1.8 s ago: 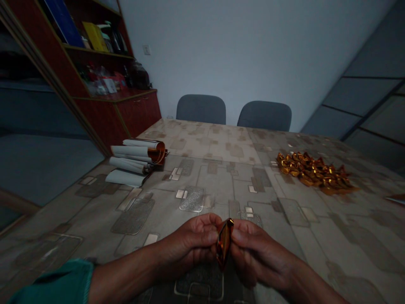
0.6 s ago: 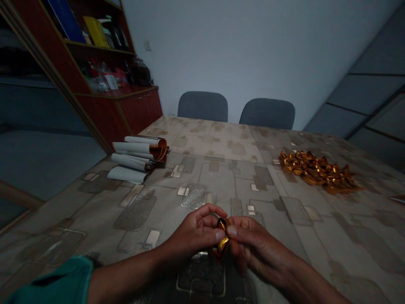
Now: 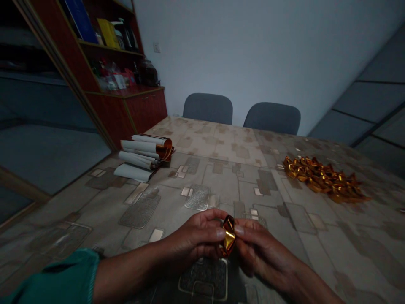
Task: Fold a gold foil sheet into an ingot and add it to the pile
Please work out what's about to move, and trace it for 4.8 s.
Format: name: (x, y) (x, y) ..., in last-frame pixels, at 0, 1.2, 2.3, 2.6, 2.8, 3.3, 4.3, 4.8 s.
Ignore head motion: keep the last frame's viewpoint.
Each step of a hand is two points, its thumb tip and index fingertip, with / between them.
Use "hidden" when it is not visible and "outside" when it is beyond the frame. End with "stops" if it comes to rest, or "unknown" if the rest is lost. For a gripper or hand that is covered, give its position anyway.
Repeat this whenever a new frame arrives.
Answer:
left hand: (229, 232)/(229, 222) (226, 229)/(230, 221) (230, 230)/(222, 229) (224, 223)/(226, 226) (227, 232)/(225, 229) (226, 228)/(224, 227) (227, 231)/(226, 229) (221, 214)/(230, 235)
right hand: (232, 226)/(229, 239) (236, 225)/(231, 241) (228, 229)/(225, 242) (234, 223)/(230, 238) (230, 228)/(226, 241) (231, 226)/(226, 239) (230, 229)/(228, 243) (232, 230)/(236, 244)

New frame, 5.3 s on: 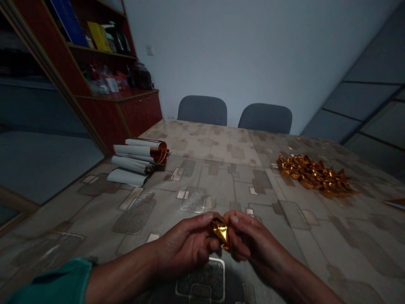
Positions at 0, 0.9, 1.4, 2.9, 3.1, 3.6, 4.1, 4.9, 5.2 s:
gold foil ingot: (221, 232) (221, 232) (222, 243) (223, 242) (224, 241) (222, 231) (224, 240) (225, 244) (225, 244)
right hand: (229, 218)/(227, 231) (231, 227)/(225, 221) (229, 232)/(225, 228) (224, 236)/(220, 243) (222, 234)/(219, 242) (225, 231)/(218, 234) (222, 233)/(221, 237) (220, 227)/(223, 239) (220, 223)/(223, 238)

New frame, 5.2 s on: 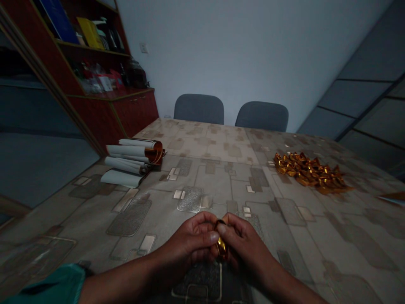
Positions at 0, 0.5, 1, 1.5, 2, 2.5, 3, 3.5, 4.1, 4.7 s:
gold foil ingot: (221, 243) (219, 237) (221, 237) (222, 238) (219, 236) (217, 244) (217, 243) (216, 243) (219, 238) (219, 233)
left hand: (221, 232)/(217, 226) (218, 231)/(216, 223) (220, 231)/(216, 219) (221, 232)/(217, 220) (219, 228)/(217, 219) (220, 232)/(216, 225) (222, 229)/(219, 226) (220, 223)/(217, 229) (221, 232)/(220, 222) (221, 234)/(221, 225)
right hand: (216, 223)/(220, 237) (217, 230)/(214, 234) (225, 226)/(226, 231) (224, 226)/(220, 229) (225, 219)/(227, 218) (223, 227)/(229, 246) (223, 230)/(231, 244) (224, 230)/(231, 242) (225, 227)/(231, 238) (223, 225)/(232, 244)

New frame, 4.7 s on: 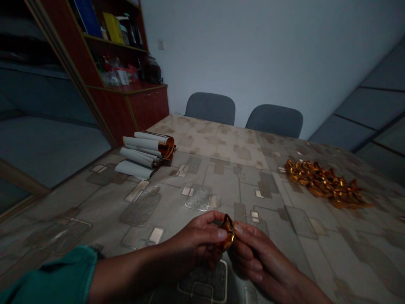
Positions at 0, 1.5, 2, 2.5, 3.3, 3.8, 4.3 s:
gold foil ingot: (228, 234) (229, 237) (226, 237) (234, 238) (227, 221) stops
left hand: (230, 235)/(229, 226) (226, 231)/(230, 224) (232, 234)/(229, 232) (229, 240)/(230, 212) (228, 228)/(222, 218) (229, 228)/(223, 215) (231, 229)/(224, 215)
right hand: (233, 227)/(240, 247) (236, 226)/(236, 244) (233, 228)/(242, 254) (240, 227)/(246, 242) (229, 232)/(228, 221) (232, 232)/(229, 231) (230, 233)/(230, 234)

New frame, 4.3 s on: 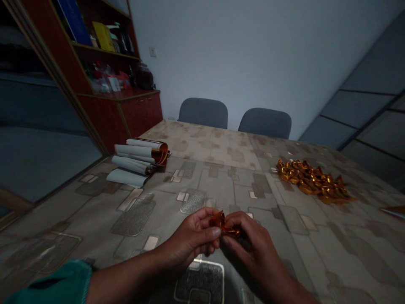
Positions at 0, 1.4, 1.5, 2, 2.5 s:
gold foil ingot: (224, 225) (298, 188) (297, 188) (298, 186) (297, 184)
right hand: (225, 236)/(225, 237) (296, 192)/(295, 190) (295, 191)/(294, 190) (296, 188)/(294, 186) (294, 184)/(294, 182)

